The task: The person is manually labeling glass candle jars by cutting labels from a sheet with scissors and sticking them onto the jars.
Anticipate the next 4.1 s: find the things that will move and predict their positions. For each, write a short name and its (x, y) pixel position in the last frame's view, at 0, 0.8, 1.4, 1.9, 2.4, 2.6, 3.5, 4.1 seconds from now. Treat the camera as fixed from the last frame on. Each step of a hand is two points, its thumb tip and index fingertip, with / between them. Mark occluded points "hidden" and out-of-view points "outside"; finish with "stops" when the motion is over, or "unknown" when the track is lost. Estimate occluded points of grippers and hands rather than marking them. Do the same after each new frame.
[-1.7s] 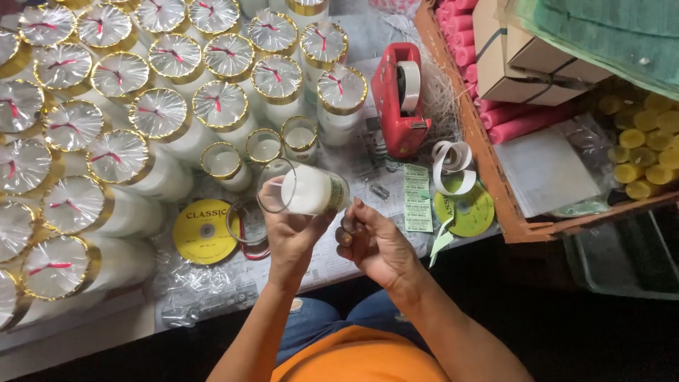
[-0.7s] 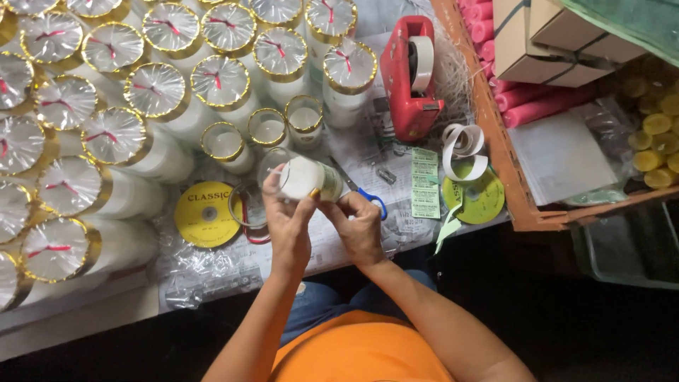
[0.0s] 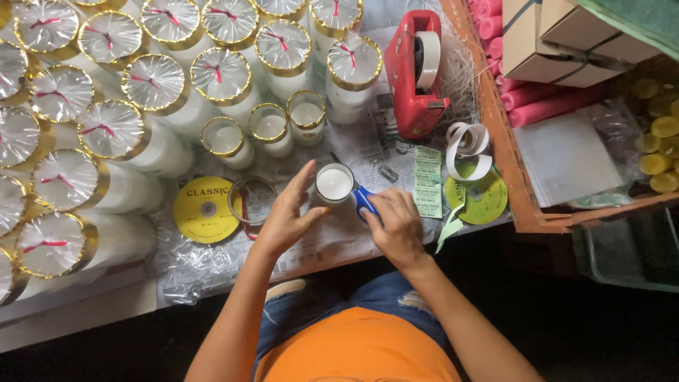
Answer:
gold tape roll: (253, 201) (253, 201) (253, 201) (253, 201) (253, 201) (253, 200) (273, 216) (268, 218)
left hand: (326, 210)/(314, 161) (324, 231)/(325, 209) (332, 236)/(332, 215) (273, 226)/(276, 225) (241, 225)/(247, 212) (251, 222)/(252, 219) (286, 241)/(285, 231) (380, 255)/(383, 249)
right hand: (366, 212)/(368, 200) (353, 231)/(358, 220) (357, 231)/(359, 222) (358, 231)/(357, 222) (330, 202)/(349, 161) (337, 209)/(358, 163) (405, 235)/(399, 225) (459, 168)/(471, 167)

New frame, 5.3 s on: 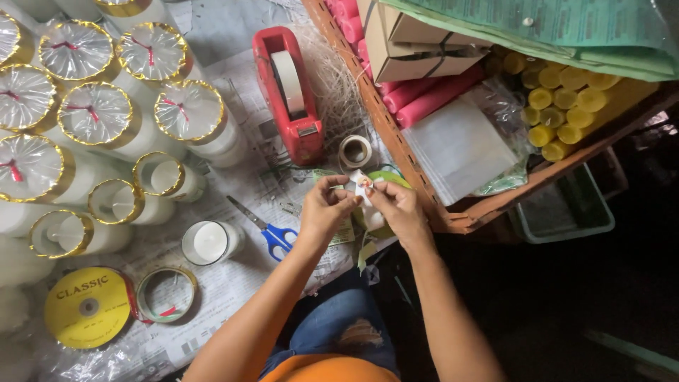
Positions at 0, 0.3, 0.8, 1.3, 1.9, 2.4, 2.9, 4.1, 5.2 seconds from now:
small glass candle jar: (210, 243) (210, 243) (210, 243) (210, 243) (210, 243) (210, 243) (254, 258) (268, 265) (209, 235)
small round sticker: (364, 185) (365, 183) hidden hidden (324, 211) (329, 217) (278, 263) (247, 268) hidden
left hand: (361, 199)/(349, 181) (358, 196)/(352, 185) (359, 187)/(359, 187) (331, 183)/(331, 181) (300, 222)/(305, 229) (209, 295)/(178, 288) (222, 239)/(251, 217) (228, 238)/(263, 228) (169, 329)/(168, 307)
right hand: (365, 190)/(364, 192) (370, 194)/(369, 191) (371, 189)/(365, 185) (392, 173)/(388, 168) (325, 208)/(325, 210) (335, 223)/(338, 219) (287, 265)/(287, 257) (247, 268)/(255, 264) (272, 253)/(263, 237)

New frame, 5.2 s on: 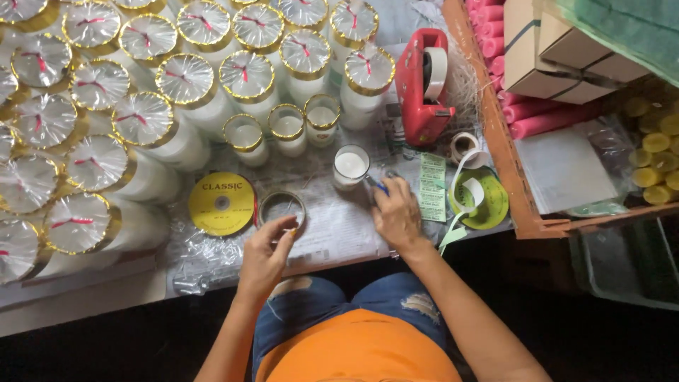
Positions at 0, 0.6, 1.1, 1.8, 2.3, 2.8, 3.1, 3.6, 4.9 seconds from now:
gold tape roll: (281, 211) (282, 211) (324, 224) (348, 234) (355, 238) (368, 230) (359, 214) (353, 207) (286, 168)
left hand: (292, 233)/(296, 216) (292, 231)/(286, 222) (301, 234)/(308, 232) (335, 238)/(345, 234) (350, 241)/(358, 235) (360, 237)/(368, 237) (370, 231)/(367, 229) (371, 226)/(368, 227) (309, 185)/(297, 193)
right hand: (373, 208)/(372, 192) (353, 229)/(354, 218) (367, 216)/(353, 199) (366, 233)/(353, 226) (370, 234)/(363, 233) (401, 199)/(391, 196) (391, 218)/(379, 201) (383, 210)/(380, 207) (385, 179)/(386, 180)

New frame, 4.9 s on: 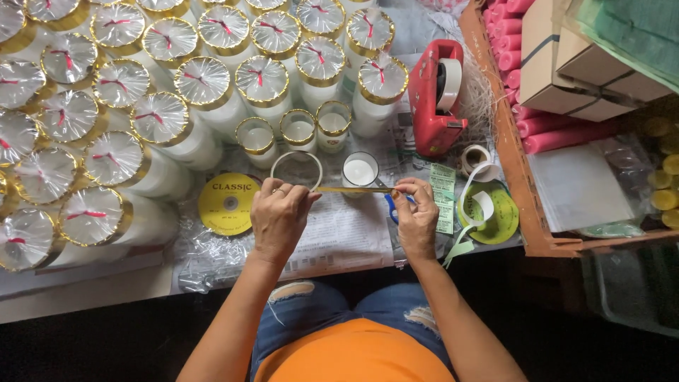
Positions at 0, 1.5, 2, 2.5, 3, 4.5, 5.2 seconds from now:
small glass candle jar: (360, 173) (360, 173) (360, 173) (365, 188) (370, 196) (368, 197) (365, 192)
gold tape roll: (296, 174) (298, 171) (297, 175) (303, 179) (322, 173) (322, 176) (324, 203)
left hand: (318, 192)/(306, 199) (320, 191)/(308, 196) (318, 196)/(309, 199) (324, 198)/(313, 203) (341, 192)/(331, 195) (343, 196)/(327, 200) (355, 209)/(340, 219)
right hand: (395, 190)/(395, 191) (382, 164)/(382, 161) (371, 199)/(377, 159) (346, 206)/(373, 167) (356, 221)/(378, 175) (354, 219)/(371, 177) (354, 213)/(375, 172)

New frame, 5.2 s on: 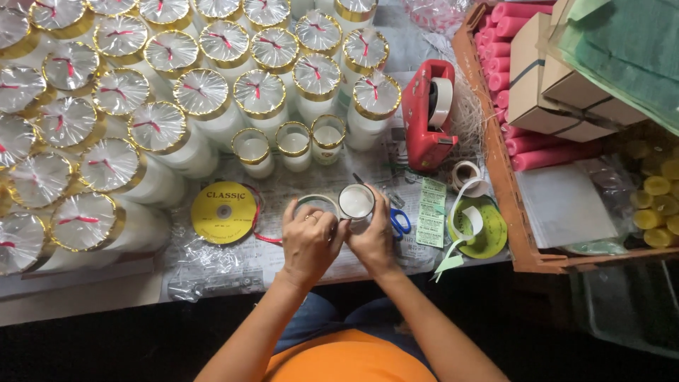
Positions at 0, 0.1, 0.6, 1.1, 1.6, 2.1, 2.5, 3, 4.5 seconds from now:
small glass candle jar: (356, 205) (355, 205) (358, 210) (358, 208) (359, 209) (362, 215) (359, 213) (356, 210) (356, 219)
gold tape roll: (316, 214) (315, 215) (310, 186) (313, 201) (314, 209) (316, 180) (324, 184) (313, 214) (321, 189)
left hand: (346, 221)/(332, 230) (345, 221)/(332, 229) (330, 208)/(315, 211) (341, 216)/(325, 222) (336, 227)/(324, 232) (333, 202)/(323, 201) (340, 204)/(330, 201) (342, 225)/(331, 231) (335, 209)/(328, 206)
right hand: (346, 225)/(367, 185) (342, 221)/(365, 185) (344, 232)/(358, 188) (352, 240)/(361, 175) (341, 224)/(368, 190) (350, 238)/(359, 196) (351, 244)/(375, 190) (342, 241)/(357, 186) (351, 248)/(375, 207)

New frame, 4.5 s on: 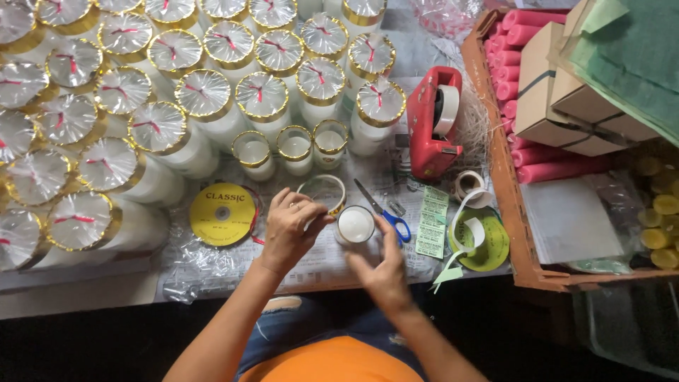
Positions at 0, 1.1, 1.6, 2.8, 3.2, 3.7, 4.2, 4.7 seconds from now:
gold tape roll: (320, 195) (318, 190) (313, 204) (313, 190) (308, 198) (305, 201) (302, 199) (299, 198)
blue-handled scissors: (387, 216) (387, 216) (387, 216) (387, 216) (387, 216) (385, 221) (300, 251) (291, 237)
left hand: (334, 216)/(326, 213) (329, 213)/(323, 212) (330, 221)/(323, 224) (328, 210)/(321, 210) (328, 215)/(321, 218) (323, 220)/(318, 222) (311, 224)/(313, 223) (313, 222)/(314, 222)
right hand: (348, 256)/(375, 215) (345, 252)/(355, 206) (341, 255)/(371, 211) (338, 245)/(346, 200) (400, 228)/(398, 218) (413, 228)/(407, 217) (370, 229)/(379, 207) (333, 217)/(328, 204)

